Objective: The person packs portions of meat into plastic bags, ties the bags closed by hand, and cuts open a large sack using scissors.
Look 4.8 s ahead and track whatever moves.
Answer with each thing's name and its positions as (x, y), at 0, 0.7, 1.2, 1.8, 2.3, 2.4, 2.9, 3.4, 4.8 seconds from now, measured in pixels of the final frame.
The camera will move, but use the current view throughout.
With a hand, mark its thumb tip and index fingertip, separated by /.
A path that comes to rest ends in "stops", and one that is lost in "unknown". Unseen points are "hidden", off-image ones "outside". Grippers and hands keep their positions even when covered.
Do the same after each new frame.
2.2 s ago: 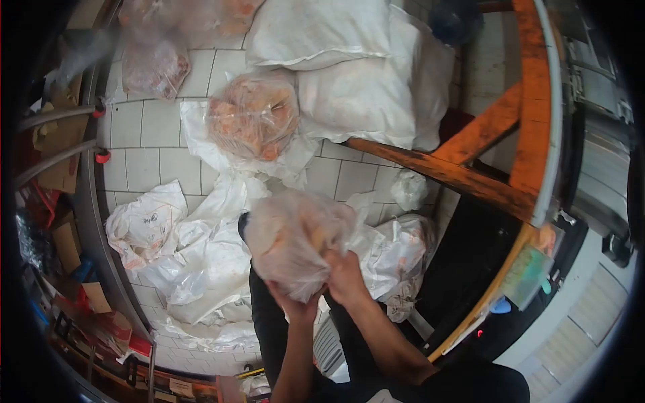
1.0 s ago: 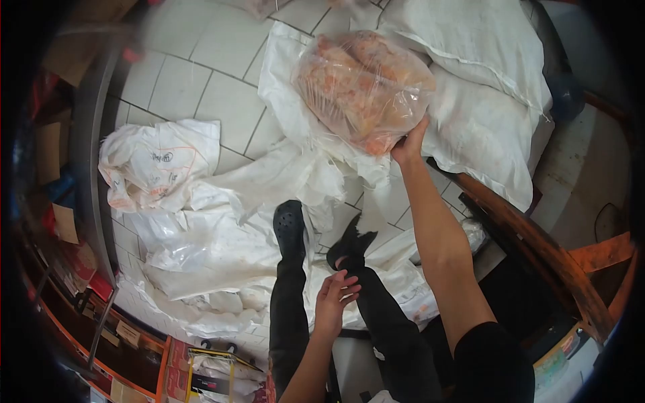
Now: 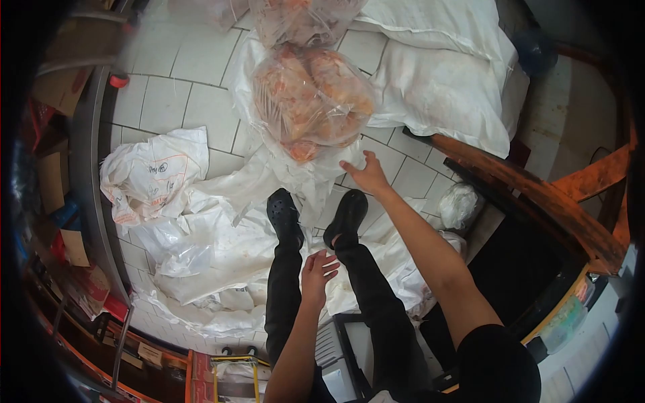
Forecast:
full white sack with orange print: (438, 257) (438, 257) (430, 268) (426, 272) (421, 270) (419, 269) (412, 264) stops
left hand: (321, 253)/(326, 251) (335, 256)/(336, 255) (321, 252)/(318, 251) (318, 278)/(314, 276) (316, 308)/(310, 306) (321, 317)/(313, 312) unknown
right hand: (344, 160)/(365, 152) (383, 260)/(391, 259) (408, 262)/(411, 274) (401, 290)/(402, 290) (380, 302)/(378, 302) (373, 304)/(369, 304) (446, 354)/(443, 351) (450, 381)/(451, 372) outside

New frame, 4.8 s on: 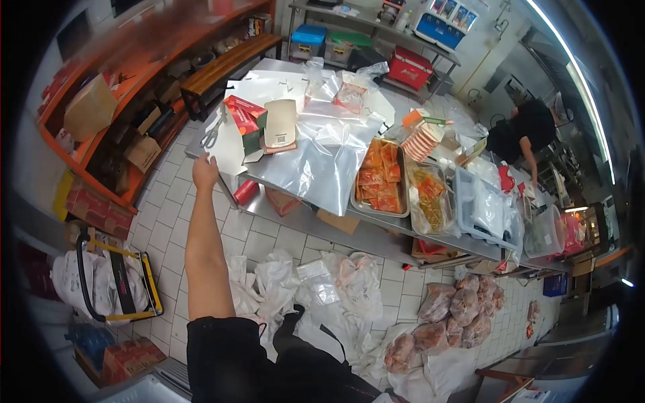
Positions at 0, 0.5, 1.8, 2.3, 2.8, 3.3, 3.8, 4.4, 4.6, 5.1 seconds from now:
metal scissors: (213, 131) (213, 133) outside outside outside stops
left hand: (213, 159)/(208, 156) (214, 152)/(213, 146) outside outside outside/(336, 397) outside/(337, 401) outside/(338, 402) outside stops
right hand: (384, 364)/(381, 365) (372, 393)/(373, 395) outside outside outside/(328, 396) outside/(334, 398) stops

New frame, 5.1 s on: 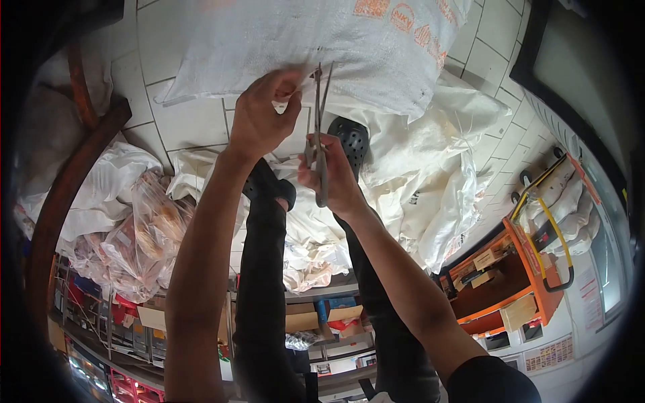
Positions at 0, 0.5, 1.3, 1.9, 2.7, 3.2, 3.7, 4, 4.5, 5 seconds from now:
full white sack with orange print: (317, 42) (315, 40) outside outside outside (197, 13) outside outside (126, 89) (205, 344)
metal scissors: (319, 133) (323, 122) outside outside hidden outside (350, 46) (313, 63) (367, 136) (354, 253)
left hand: (301, 92)/(296, 77) (303, 68)/(294, 68) (281, 89)/(273, 90) (279, 82)/(269, 83) (274, 89)/(266, 84) (284, 78)/(256, 58) (284, 81)/(268, 61) (259, 101)/(258, 82) (280, 176)/(281, 167) (296, 254)/(283, 230)
right hand: (297, 172)/(310, 137) (305, 151)/(315, 133) outside outside unknown

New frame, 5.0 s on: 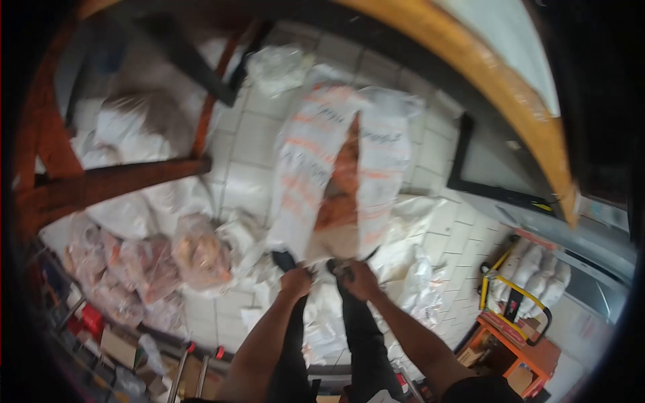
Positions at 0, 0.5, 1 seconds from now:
full white sack with orange print: (343, 169) (337, 165) (290, 206)
metal scissors: (343, 270) (592, 128) hidden
left hand: (307, 275)/(300, 263) (290, 246)/(276, 239) (255, 326)/(253, 325)
right hand: (346, 278)/(348, 261) (580, 198)/(590, 176) (375, 307)/(376, 296)

